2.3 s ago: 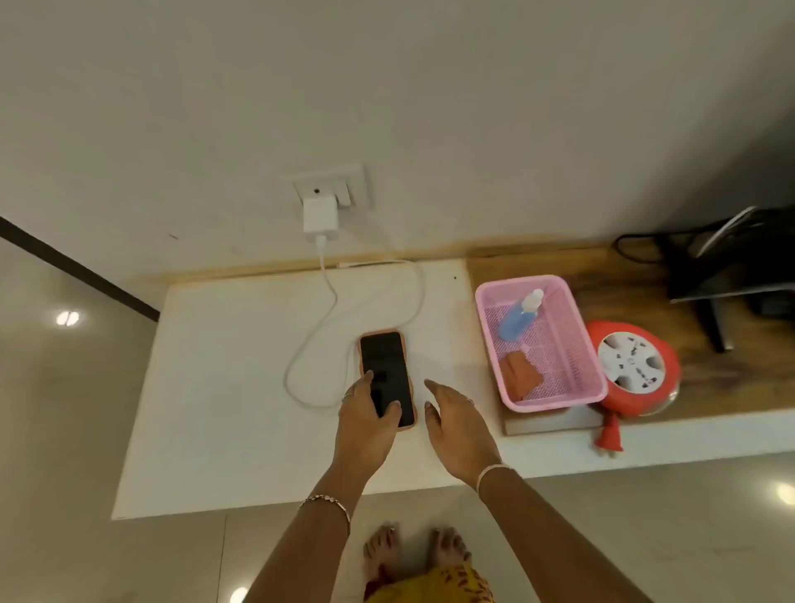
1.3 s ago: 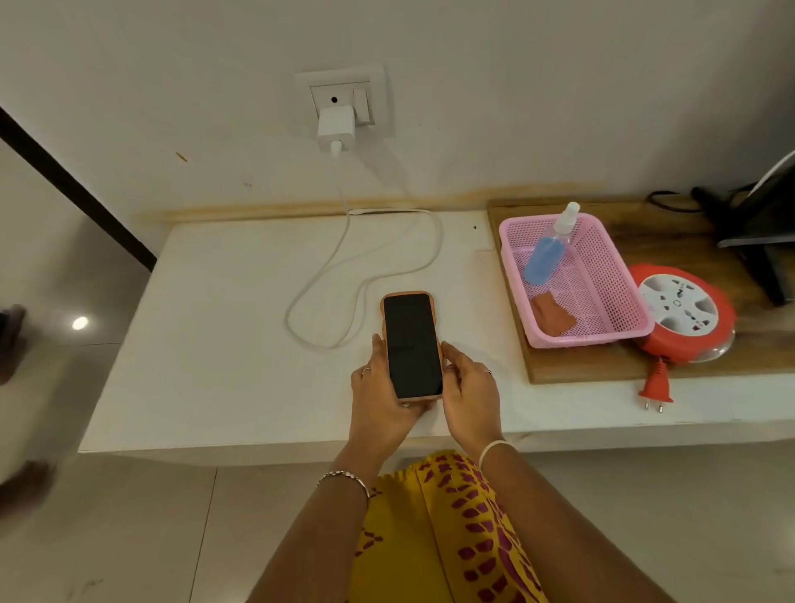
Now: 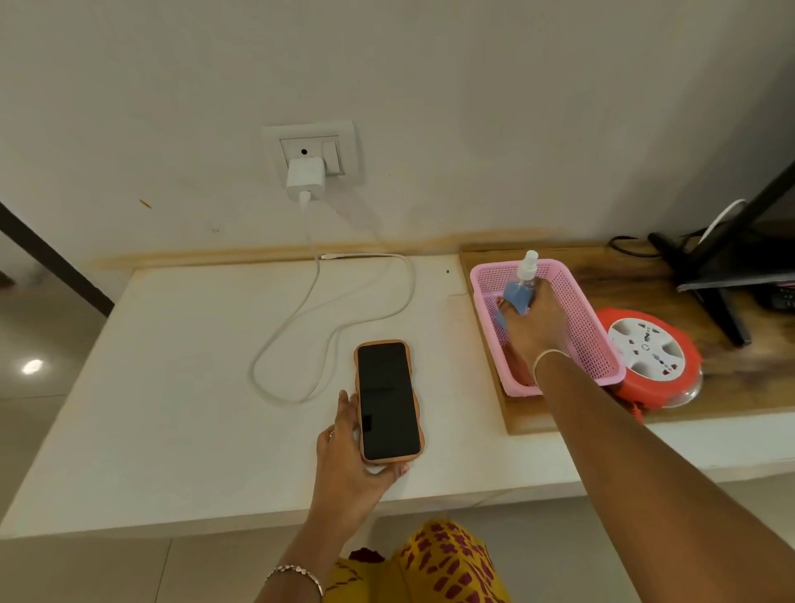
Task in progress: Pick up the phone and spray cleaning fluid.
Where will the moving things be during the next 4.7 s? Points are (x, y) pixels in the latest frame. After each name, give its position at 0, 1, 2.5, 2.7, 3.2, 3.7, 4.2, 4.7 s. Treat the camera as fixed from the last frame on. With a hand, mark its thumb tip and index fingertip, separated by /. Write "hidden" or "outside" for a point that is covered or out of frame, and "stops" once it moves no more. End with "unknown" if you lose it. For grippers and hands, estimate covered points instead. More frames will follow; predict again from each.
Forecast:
small spray bottle of blue fluid: (518, 295) (394, 405) (352, 432) (360, 434) (363, 429) (366, 431) stops
left hand: (410, 462)/(343, 387) (405, 394)/(370, 351) (375, 413)/(341, 356) (384, 421)/(356, 361) (393, 429)/(364, 370) (393, 428)/(365, 376) (386, 426)/(365, 360) (388, 428)/(370, 365)
right hand: (502, 297)/(517, 284) (376, 425)/(397, 387) (390, 417)/(382, 399) (382, 396)/(368, 381) (373, 380)/(369, 373) (374, 372)/(364, 377) (373, 367)/(361, 374) (378, 378)/(364, 377)

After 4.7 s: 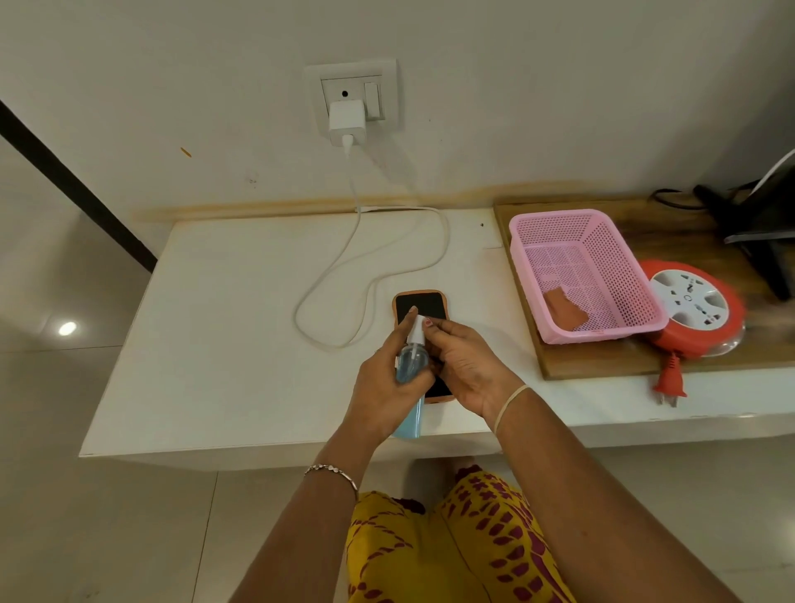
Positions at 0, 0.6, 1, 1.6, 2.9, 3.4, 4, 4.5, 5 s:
small spray bottle of blue fluid: (411, 374) (414, 367) (417, 359) (408, 349) (400, 355) (415, 376) (415, 339) (411, 343) (479, 287)
left hand: (433, 367)/(417, 307) (433, 363)/(422, 302) (435, 353)/(420, 295) (422, 351)/(415, 292) (417, 356)/(414, 301) (433, 382)/(429, 327) (425, 343)/(425, 296) (429, 331)/(414, 296) (508, 280)/(487, 241)
right hand: (422, 321)/(408, 320) (420, 319)/(413, 321) (420, 313)/(415, 315) (528, 275)/(521, 268) (512, 331)/(513, 315) (463, 394)/(462, 370) (461, 396)/(463, 368) (448, 389)/(458, 356) (477, 309)/(495, 273)

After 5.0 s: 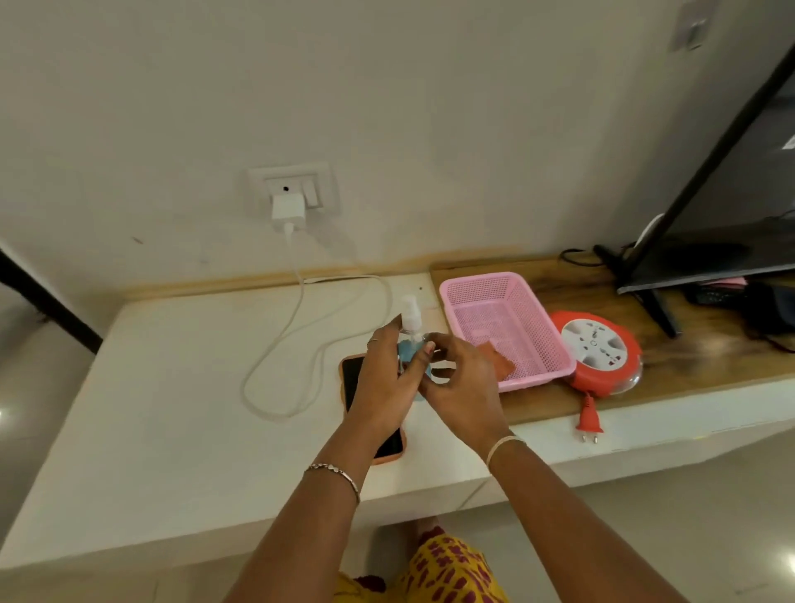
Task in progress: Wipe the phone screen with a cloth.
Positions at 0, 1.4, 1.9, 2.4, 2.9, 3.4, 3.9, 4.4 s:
small spray bottle of blue fluid: (412, 348) (494, 301) stops
small orange cloth: (496, 362) (489, 357) (486, 356) (402, 336) (357, 367) (344, 366) (355, 424) (363, 448)
left hand: (429, 343)/(411, 309) (404, 451)/(334, 382) (397, 459)/(331, 389) (389, 460)/(320, 397) (382, 463)/(335, 410) (378, 458)/(335, 409) (379, 457)/(334, 411) (379, 454)/(350, 404)
right hand: (408, 369)/(421, 336) (479, 350)/(491, 343) (486, 347)/(492, 344) (399, 334)/(403, 321) (375, 387)/(362, 364) (371, 376)/(348, 366) (382, 458)/(357, 428) (391, 472)/(364, 453)

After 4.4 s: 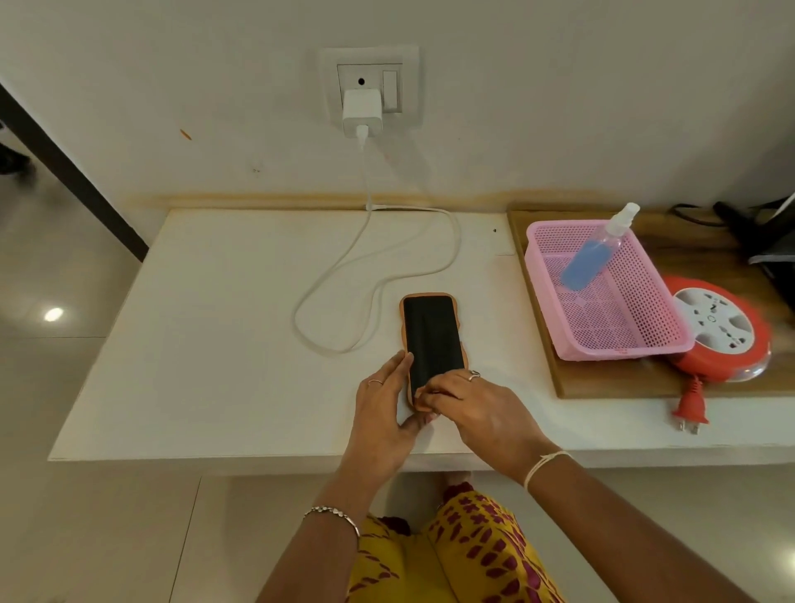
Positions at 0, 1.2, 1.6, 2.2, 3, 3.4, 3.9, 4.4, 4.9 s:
small orange cloth: (424, 400) (455, 394) (424, 401) (418, 383) (440, 337) (438, 320) (432, 322) (429, 327) (431, 305)
right hand: (449, 429)/(423, 405) (467, 441)/(452, 400) (439, 455)/(424, 413) (430, 421)/(421, 387) (443, 374)/(439, 334) (451, 347)/(439, 319) (445, 343)/(432, 317) (437, 360)/(432, 321) (453, 315)/(435, 300)

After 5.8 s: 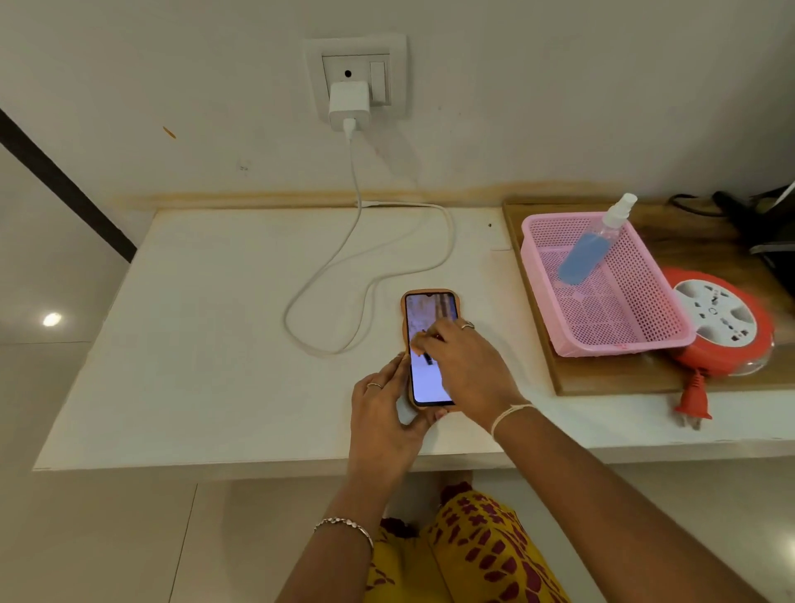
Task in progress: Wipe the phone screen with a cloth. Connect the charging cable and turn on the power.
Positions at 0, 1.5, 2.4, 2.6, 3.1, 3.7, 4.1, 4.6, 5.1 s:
small orange cloth: (419, 346) (423, 300) (427, 389) (440, 365) (522, 307) (571, 295) (568, 312) (576, 315) (576, 315)
white charging cable: (324, 353) (324, 353) (324, 353) (324, 353) (324, 353) (324, 353) (324, 353) (324, 353) (351, 288)
left hand: (450, 405)/(417, 348) (447, 405)/(413, 349) (445, 406)/(412, 351) (451, 408)/(428, 351) (450, 417)/(396, 346) (458, 412)/(389, 350) (452, 405)/(389, 352) (385, 337)/(376, 303) (353, 281)/(354, 288)
right hand: (445, 373)/(420, 346) (445, 320)/(427, 298) (449, 409)/(426, 385) (447, 368)/(434, 359) (525, 299)/(535, 297) (573, 290)/(587, 287) (573, 296)/(583, 293) (466, 270)/(472, 272) (437, 267)/(441, 273)

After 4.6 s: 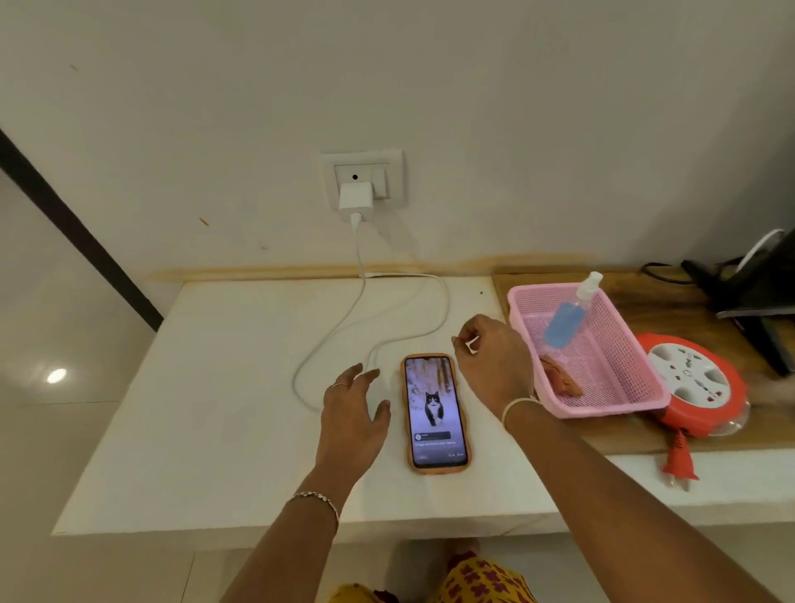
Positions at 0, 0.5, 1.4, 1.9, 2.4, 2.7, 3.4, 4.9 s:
white charging cable: (317, 409) (354, 354) (343, 464) (338, 482) (330, 494) (363, 491) (339, 543) (324, 531)
left hand: (384, 399)/(376, 367) (355, 347)/(356, 353) (334, 479)/(342, 492) (325, 500)/(329, 517) (315, 504)/(317, 534) (323, 397)/(358, 407) (376, 374)/(389, 374) (386, 433)/(393, 436)
right hand: (455, 337)/(461, 339) (430, 333)/(434, 339) (378, 386)/(385, 385) (381, 407)/(382, 406) (419, 346)/(407, 341) (380, 441)/(373, 422) (337, 578)/(333, 555) (453, 414)/(451, 395)

